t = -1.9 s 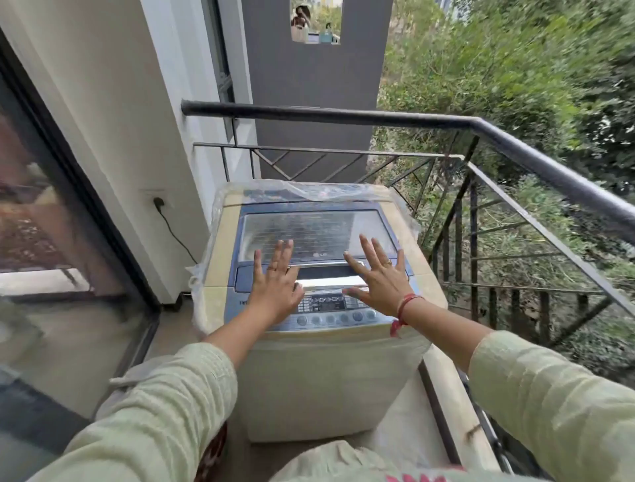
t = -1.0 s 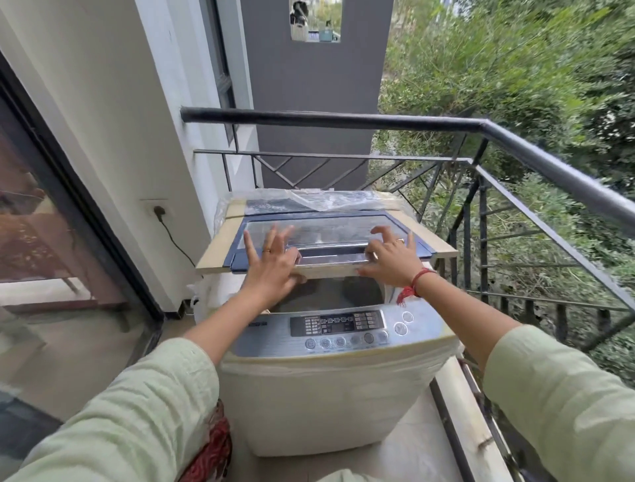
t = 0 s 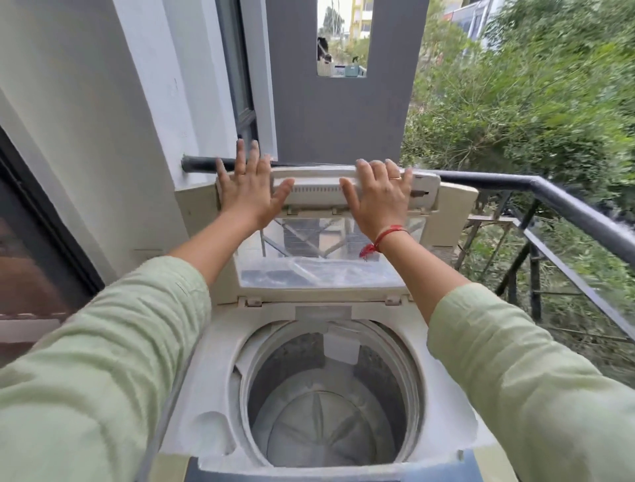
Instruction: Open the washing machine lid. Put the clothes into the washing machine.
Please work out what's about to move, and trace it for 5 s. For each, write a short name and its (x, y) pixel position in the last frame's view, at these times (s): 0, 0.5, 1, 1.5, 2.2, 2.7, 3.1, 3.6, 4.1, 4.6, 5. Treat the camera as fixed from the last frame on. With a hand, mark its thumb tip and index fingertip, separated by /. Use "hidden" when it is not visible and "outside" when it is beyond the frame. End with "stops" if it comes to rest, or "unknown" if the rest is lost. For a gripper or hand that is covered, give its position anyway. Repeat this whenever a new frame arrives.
left hand: (293, 177)/(265, 154) (292, 166)/(269, 140) (292, 204)/(275, 159) (283, 224)/(272, 172) (187, 386)/(154, 353) outside outside outside outside outside outside
right hand: (345, 178)/(360, 168) (343, 164)/(358, 166) (344, 167)/(360, 159) (335, 205)/(344, 169) (242, 366)/(245, 331) outside outside outside outside outside outside

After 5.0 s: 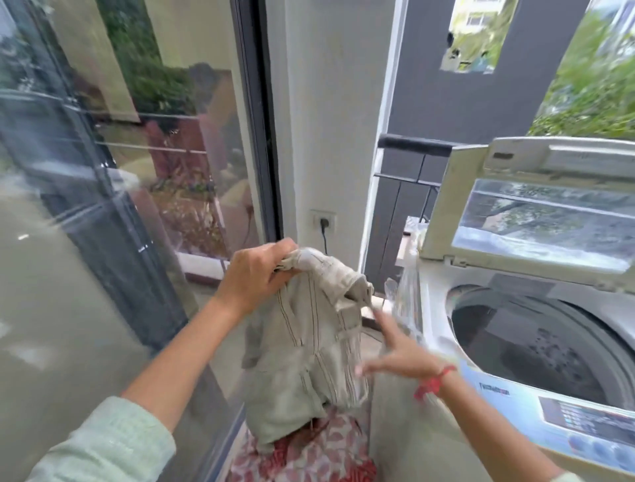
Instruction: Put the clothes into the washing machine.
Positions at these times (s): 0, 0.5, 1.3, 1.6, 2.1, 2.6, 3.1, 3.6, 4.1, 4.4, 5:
light beige trousers: (303, 343) (292, 270) (548, 329) (496, 357) (400, 346) (406, 339) (457, 327) (491, 381) (520, 393) (520, 393) hidden
left hand: (303, 255)/(291, 249) (188, 174)/(194, 163) (591, 259)/(576, 244) (533, 311)/(516, 288) (382, 384)/(375, 321) (408, 350)/(402, 329) (487, 314)/(494, 298) (503, 385)/(491, 371) (441, 374)/(414, 359) (372, 479)/(340, 465) outside
right hand: (344, 379)/(352, 303) (421, 214)/(425, 203) outside (621, 350)/(608, 336) (426, 346)/(423, 301) (439, 342)/(443, 304) (547, 333)/(545, 325) (608, 394)/(587, 381) (515, 342)/(502, 329) (432, 424)/(409, 410) (323, 452)/(315, 424)

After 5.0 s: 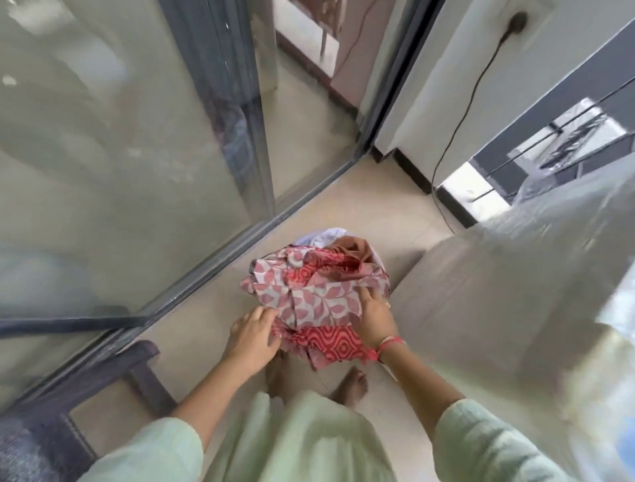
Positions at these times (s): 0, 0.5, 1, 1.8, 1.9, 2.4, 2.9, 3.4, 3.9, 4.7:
pink and red leaf-patterned curtain: (313, 303) (313, 299) (351, 278) (447, 395) (426, 363) (294, 256) (415, 131) (211, 241) (229, 220) hidden
left hand: (279, 332)/(277, 310) (290, 325)/(289, 296) (355, 292)/(326, 225) (506, 87)/outside (490, 36)/outside outside outside unknown
right hand: (350, 310)/(354, 281) (370, 280)/(363, 271) (464, 227)/(458, 196) unknown

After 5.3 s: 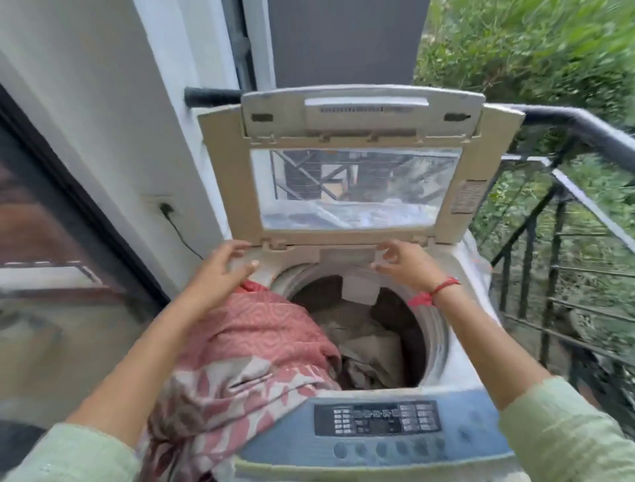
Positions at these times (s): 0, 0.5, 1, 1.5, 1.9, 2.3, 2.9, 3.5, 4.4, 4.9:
pink and red leaf-patterned curtain: (248, 368) (203, 399) (300, 319) (217, 375) (210, 364) (317, 317) (229, 350) (289, 317) (245, 358) (261, 310)
left hand: (259, 265)/(253, 250) (156, 376)/(139, 358) (269, 362)/(257, 317) (162, 416)/(153, 380) (194, 420)/(169, 359) (204, 354)/(216, 330) (159, 440)/(150, 391) (233, 314)/(238, 290) (204, 370)/(202, 378) (213, 293)/(202, 275)
right hand: (371, 268)/(378, 249) (228, 317)/(229, 318) (397, 264)/(398, 261) (197, 355)/(210, 317) (229, 302)/(250, 304) (373, 284)/(389, 271) (191, 365)/(198, 344) (389, 260)/(382, 247) (186, 342)/(184, 300) (307, 292)/(290, 273)

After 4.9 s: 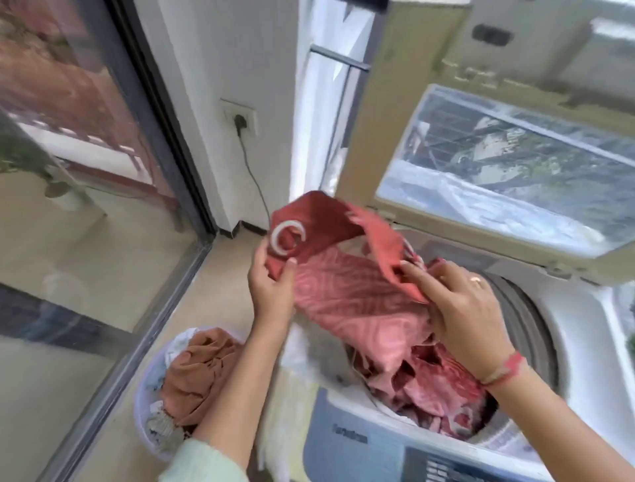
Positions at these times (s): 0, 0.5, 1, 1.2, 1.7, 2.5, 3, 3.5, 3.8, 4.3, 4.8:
pink and red leaf-patterned curtain: (367, 308) (428, 379) (411, 372) (411, 372) (411, 372) hidden hidden hidden hidden hidden hidden
rust-orange garment: (200, 373) (200, 373) (200, 373) (200, 373) (200, 373) (192, 373) (181, 371) (134, 386) (133, 393) (155, 382) (172, 372)
left hand: (308, 263)/(301, 238) (355, 368)/(349, 358) (399, 337)/(380, 303) (252, 424)/(225, 391) outside (157, 440)/(158, 418) (153, 429)/(147, 402) (164, 421)/(129, 372) (164, 403)/(148, 347) (137, 433)/(137, 401) (170, 431)/(164, 414)
right hand: (431, 305)/(414, 272) (515, 392)/(491, 368) (501, 389)/(487, 368) (446, 390)/(436, 373) outside (220, 403)/(203, 377) (218, 350)/(218, 352) (165, 368)/(162, 365) (177, 361)/(169, 363) (173, 332)/(170, 333) (203, 368)/(205, 367)

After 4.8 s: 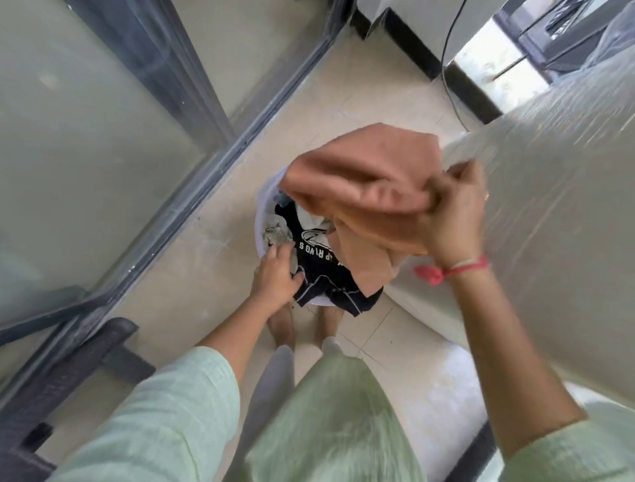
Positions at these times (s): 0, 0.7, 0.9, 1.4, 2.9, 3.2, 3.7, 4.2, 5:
rust-orange garment: (367, 199) (343, 261) (324, 270) (310, 254) (308, 240) (308, 240) (309, 245) (311, 235) (296, 236)
left hand: (301, 264)/(291, 241) (287, 253)/(296, 240) (272, 256)/(282, 249) (275, 261)/(273, 254) (274, 253)/(254, 243) (284, 250)/(259, 222) (285, 244)/(258, 214) (301, 273)/(265, 262) (286, 276)/(249, 273)
right hand: (413, 211)/(418, 210) (350, 355)/(357, 340) (367, 300)/(375, 285) (350, 220)/(352, 223) (373, 210)/(371, 209) (352, 224)/(359, 223) (358, 218)/(359, 219) (345, 218)/(340, 203) (303, 257)/(312, 240)

